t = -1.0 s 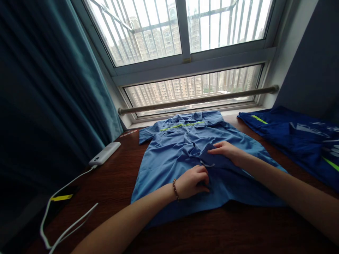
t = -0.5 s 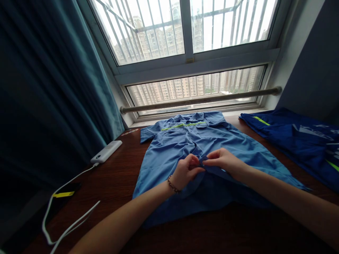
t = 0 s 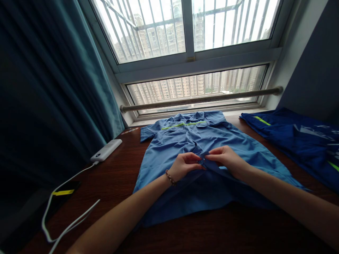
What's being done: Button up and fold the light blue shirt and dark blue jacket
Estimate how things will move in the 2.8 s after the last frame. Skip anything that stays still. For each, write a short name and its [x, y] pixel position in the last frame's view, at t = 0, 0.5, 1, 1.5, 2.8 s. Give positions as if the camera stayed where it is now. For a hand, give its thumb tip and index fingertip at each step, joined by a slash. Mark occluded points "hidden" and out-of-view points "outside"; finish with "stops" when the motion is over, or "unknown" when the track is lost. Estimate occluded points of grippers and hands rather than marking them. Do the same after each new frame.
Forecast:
left hand: [203, 168]/[201, 161] [202, 165]/[203, 159] [203, 167]/[202, 156] [197, 164]/[201, 159] [205, 179]/[205, 168]
right hand: [206, 158]/[205, 161] [207, 158]/[207, 161] [205, 160]/[201, 162] [203, 169]/[199, 172] [210, 176]/[205, 180]

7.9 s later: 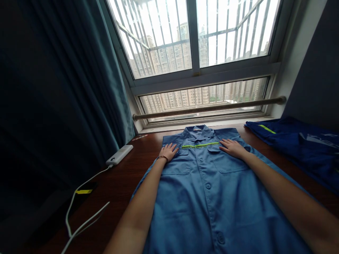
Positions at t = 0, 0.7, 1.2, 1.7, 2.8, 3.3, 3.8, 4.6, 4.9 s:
light blue shirt: [207, 181] [206, 182] [206, 181] [203, 156] [206, 176] [207, 178] [206, 178] [208, 182] [207, 181]
left hand: [178, 149]/[176, 144] [171, 141]/[167, 141] [170, 128]/[167, 128] [159, 114]/[160, 111] [163, 181]/[165, 170] [143, 186]/[151, 187] [152, 192]/[157, 194] [148, 217]/[149, 209] [186, 216]/[184, 211]
right hand: [220, 148]/[219, 141] [229, 133]/[233, 134] [224, 121]/[228, 121] [237, 100]/[237, 99] [252, 175]/[243, 158] unknown

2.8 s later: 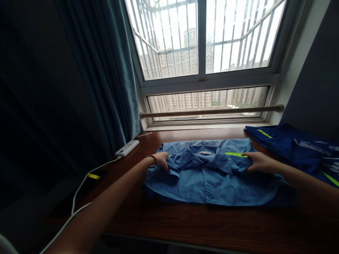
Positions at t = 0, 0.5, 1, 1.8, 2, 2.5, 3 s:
left hand: [168, 171]/[170, 162] [152, 173]/[158, 174] [161, 177]/[165, 180] [158, 196]/[158, 190] [189, 196]/[188, 192] [182, 173]/[183, 175] [192, 178]/[191, 167]

